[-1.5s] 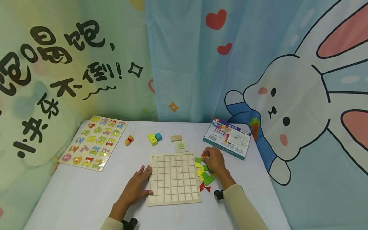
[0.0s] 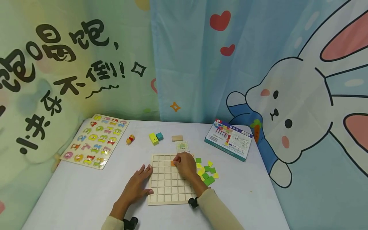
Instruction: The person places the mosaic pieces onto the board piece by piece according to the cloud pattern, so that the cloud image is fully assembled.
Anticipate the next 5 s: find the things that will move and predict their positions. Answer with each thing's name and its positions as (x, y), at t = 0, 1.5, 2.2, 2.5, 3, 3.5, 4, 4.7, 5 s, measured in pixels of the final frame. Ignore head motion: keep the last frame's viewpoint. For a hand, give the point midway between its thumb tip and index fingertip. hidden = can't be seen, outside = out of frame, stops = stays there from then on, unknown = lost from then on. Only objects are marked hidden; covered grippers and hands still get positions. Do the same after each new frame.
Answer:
yellow quarter-circle tile: (210, 164) (205, 161) (183, 163) (181, 162) (182, 163) (180, 163) stops
right hand: (178, 161) (211, 159) (188, 159) (187, 158) (186, 162) (186, 159) (186, 161) (185, 161) (195, 157)

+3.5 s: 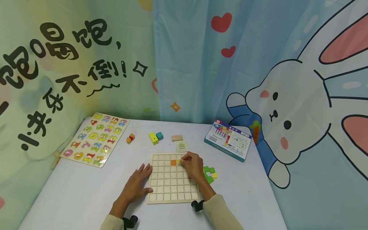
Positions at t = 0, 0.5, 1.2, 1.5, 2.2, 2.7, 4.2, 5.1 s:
yellow quarter-circle tile: hidden hidden hidden hidden (197, 164) (195, 163) (185, 167) (185, 167)
right hand: (186, 158) (185, 160) (185, 161) (195, 157) (202, 164) (199, 161) (202, 169) (201, 167)

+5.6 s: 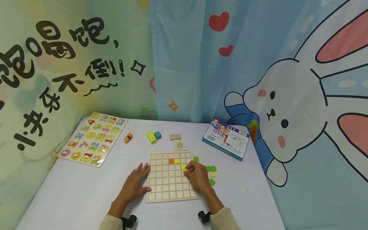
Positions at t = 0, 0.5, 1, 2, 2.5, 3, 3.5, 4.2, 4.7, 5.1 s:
yellow quarter-circle tile: hidden hidden hidden hidden (205, 170) (204, 170) (194, 168) (169, 162) (166, 161) (165, 162)
right hand: (189, 169) (189, 170) (189, 170) (188, 166) (206, 168) (207, 170) (197, 166) (174, 159) (170, 158) (170, 159)

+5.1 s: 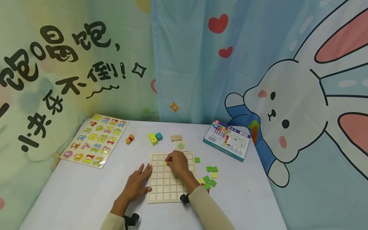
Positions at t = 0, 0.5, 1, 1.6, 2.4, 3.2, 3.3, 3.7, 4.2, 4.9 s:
yellow quarter-circle tile: (201, 181) (201, 181) (201, 180) (190, 167) (161, 168) stops
yellow quarter-circle tile: (214, 175) (214, 175) (214, 175) (214, 175) (214, 175) (214, 175) (214, 175) (214, 175) (210, 172) (161, 175)
right hand: (171, 160) (195, 168) (204, 178) (194, 166) (165, 164) (184, 165) (193, 166) (218, 172) (212, 171) (167, 172)

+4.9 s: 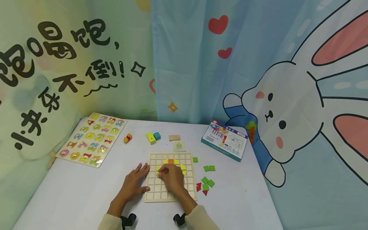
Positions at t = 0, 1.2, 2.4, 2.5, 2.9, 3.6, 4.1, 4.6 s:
green square tile: hidden (194, 159) (188, 164) (182, 165) (166, 167) stops
right hand: (165, 171) (191, 157) (193, 160) (187, 162) (172, 165) (174, 165) (204, 163) (209, 167)

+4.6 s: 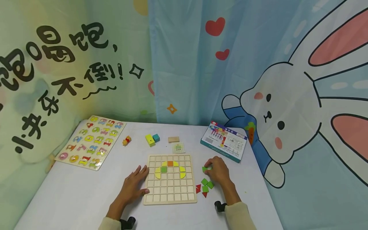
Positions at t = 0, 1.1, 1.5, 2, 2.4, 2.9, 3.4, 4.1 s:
green square tile: (205, 169) (172, 170) stops
green square tile: (212, 170) (212, 170) (212, 170) (212, 170) (212, 171) (211, 171) (193, 169) (176, 169)
right hand: (209, 168) (178, 166) (175, 167) (190, 163) (213, 165) (215, 168) (198, 166) (182, 166)

